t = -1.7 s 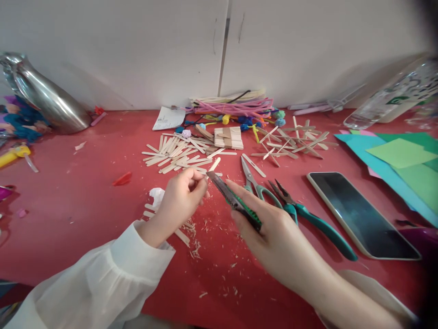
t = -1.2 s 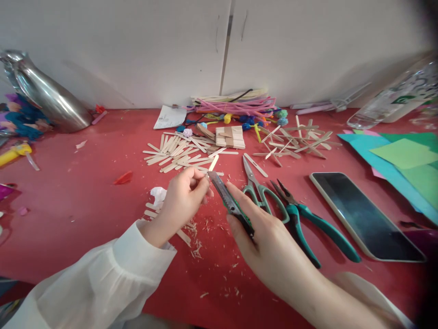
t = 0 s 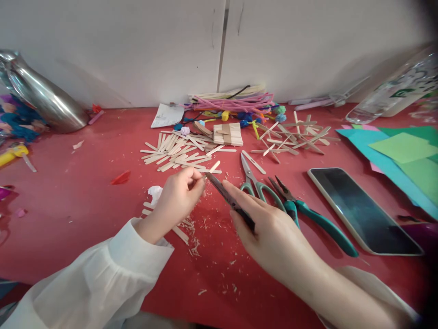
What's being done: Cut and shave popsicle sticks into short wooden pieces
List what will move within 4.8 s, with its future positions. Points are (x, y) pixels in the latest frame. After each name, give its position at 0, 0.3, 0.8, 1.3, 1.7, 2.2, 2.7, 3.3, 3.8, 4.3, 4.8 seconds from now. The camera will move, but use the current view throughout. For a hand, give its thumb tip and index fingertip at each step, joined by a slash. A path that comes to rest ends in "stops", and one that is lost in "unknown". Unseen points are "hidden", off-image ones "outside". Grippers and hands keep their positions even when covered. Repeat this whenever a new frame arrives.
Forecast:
green utility knife: (233, 203) (239, 200) (264, 170) (287, 160) (264, 168) (251, 179) (246, 174) (253, 180) (246, 177) (251, 183) (251, 183)
wooden popsicle stick: (209, 172) (209, 176) (221, 178) (246, 186) (220, 165) (211, 163) (212, 163) stops
left hand: (204, 180)/(200, 189) (203, 182)/(202, 189) (217, 186)/(212, 193) (253, 184)/(244, 198) (221, 169)/(218, 182) (210, 165)/(206, 178) (211, 169)/(211, 176) (210, 167)/(208, 175) (212, 164)/(206, 176) (211, 165)/(204, 177) (212, 160)/(210, 177)
right hand: (239, 211)/(222, 183) (244, 215)/(220, 189) (251, 170)/(250, 174) (262, 163)/(265, 166) (256, 171)/(254, 176) (244, 178)/(236, 172) (252, 174)/(240, 160) (247, 179)/(237, 174) (255, 179)/(241, 166) (247, 181)/(237, 174) (240, 184)/(233, 180)

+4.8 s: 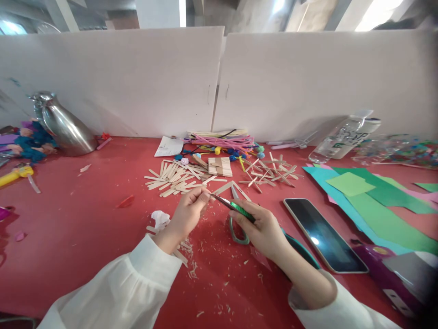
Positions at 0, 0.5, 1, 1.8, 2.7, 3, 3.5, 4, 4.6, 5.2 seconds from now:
left hand: (212, 192)/(210, 204) (213, 192)/(206, 205) (212, 193)/(208, 207) (216, 195)/(205, 208) (215, 194)/(210, 210) (216, 196)/(209, 206) (216, 197)/(208, 208) (210, 191)/(206, 204) (217, 199)/(214, 210) (219, 202)/(216, 212)
right hand: (233, 210)/(227, 207) (233, 212)/(228, 208) (235, 212)/(228, 207) (228, 216)/(228, 215) (233, 214)/(231, 220) (232, 212)/(232, 206) (231, 211)/(232, 207) (235, 215)/(229, 221) (235, 209)/(230, 211) (237, 212)/(231, 209)

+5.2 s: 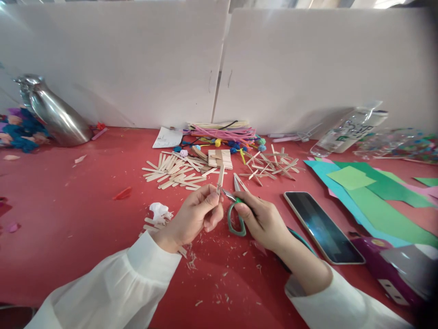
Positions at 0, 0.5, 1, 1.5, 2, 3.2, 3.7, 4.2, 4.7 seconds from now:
green utility knife: (240, 201) (241, 202) (241, 202) (240, 203) (243, 208) (241, 211) (242, 206) (242, 206) (238, 206)
wooden popsicle stick: (220, 184) (219, 186) (219, 190) (219, 192) (224, 193) (224, 201) (218, 188) stops
left hand: (219, 193)/(215, 205) (219, 192)/(215, 204) (219, 193)/(216, 206) (219, 194)/(214, 206) (219, 195)/(212, 207) (216, 193)/(209, 207) (215, 186)/(208, 199) (215, 187)/(209, 201) (215, 191)/(209, 203)
right hand: (237, 204)/(231, 201) (238, 205)/(232, 199) (236, 205)/(232, 197) (239, 206)/(231, 202) (242, 210)/(233, 215) (238, 215)/(231, 218) (233, 207)/(236, 198) (231, 206)/(230, 204) (228, 204)/(226, 203)

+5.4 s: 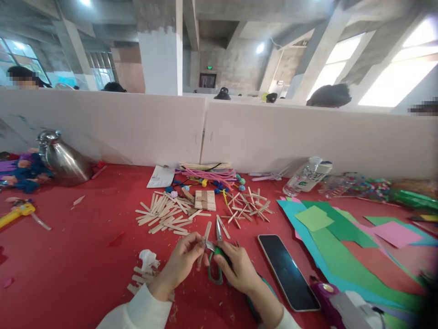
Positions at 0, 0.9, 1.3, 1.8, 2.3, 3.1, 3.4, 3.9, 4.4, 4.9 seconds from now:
green utility knife: (221, 253) (219, 256) (217, 254) (220, 257) (217, 257) (221, 261) (227, 245) stops
wooden popsicle stick: (205, 243) (201, 241) (201, 242) (202, 244) (203, 247) (199, 243) (212, 255) (211, 251) (210, 246) (210, 246)
left hand: (207, 242)/(204, 252) (202, 240)/(199, 250) (203, 242)/(199, 249) (205, 243)/(199, 254) (204, 248)/(200, 259) (202, 245)/(196, 254) (216, 263)/(211, 272) (213, 256)/(207, 258) (207, 244)/(203, 252) (203, 247)/(207, 248)
right hand: (216, 256)/(212, 251) (214, 255)/(208, 248) (217, 252)/(211, 239) (215, 256)/(208, 253) (211, 255)/(209, 248) (213, 257)/(209, 254) (216, 245)/(212, 246) (217, 241)/(219, 245) stops

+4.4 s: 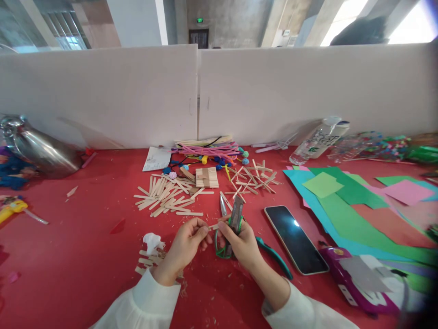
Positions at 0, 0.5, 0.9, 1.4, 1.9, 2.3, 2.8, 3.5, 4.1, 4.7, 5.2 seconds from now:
green utility knife: (235, 222) (235, 222) (236, 221) (231, 222) (231, 222) (234, 219) (233, 226) (233, 226) (233, 224) (238, 222) (214, 241)
wooden popsicle stick: (214, 227) (214, 225) (214, 225) (212, 226) (213, 228) (214, 228) (212, 227) (212, 228) (213, 229) (207, 221) (177, 207)
left hand: (210, 224)/(207, 233) (207, 228)/(211, 227) (207, 228)/(212, 227) (208, 223)/(207, 235) (214, 228)/(211, 238) (213, 234)/(212, 234) (207, 229)/(210, 228) (206, 229)/(209, 235) (210, 228)/(211, 241) (207, 225)/(207, 230) (179, 206)/(180, 209)
right hand: (219, 222)/(222, 226) (220, 222)/(222, 224) (220, 222)/(221, 223) (213, 225)/(214, 230) (213, 223)/(217, 236) (220, 219)/(221, 222) (217, 229)/(215, 229) (216, 227)/(217, 230) (216, 227)/(217, 231) (224, 219)/(221, 211) (217, 246)/(208, 231)

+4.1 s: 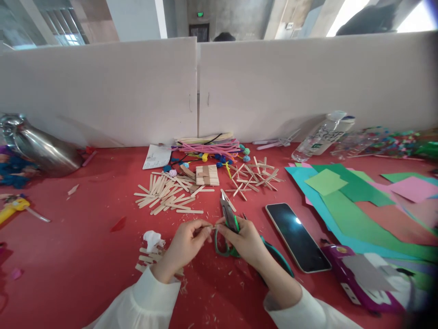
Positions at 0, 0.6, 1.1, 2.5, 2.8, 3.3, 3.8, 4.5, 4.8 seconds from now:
green utility knife: (233, 222) (238, 219) (214, 239) (213, 261) stops
wooden popsicle stick: (213, 227) (207, 219) (177, 205) (198, 211) (200, 215) stops
wooden popsicle stick: (228, 200) (228, 200) (228, 200) (219, 206) (218, 206) (217, 207) (214, 207) (204, 215) (203, 215)
left hand: (210, 226)/(211, 239) (207, 223)/(207, 228) (179, 203)/(179, 207) (197, 213)/(193, 219) (200, 216)/(194, 224) (200, 221)/(192, 228) (201, 216)/(198, 221) (202, 215)/(199, 223) (203, 216)/(195, 228)
right hand: (216, 224)/(218, 228) (225, 216)/(222, 209) (217, 243)/(208, 229) (225, 212)/(219, 211) (225, 214)/(219, 213) (225, 215)/(217, 210) (224, 213)/(216, 210) (219, 220)/(208, 217) (216, 223)/(205, 219)

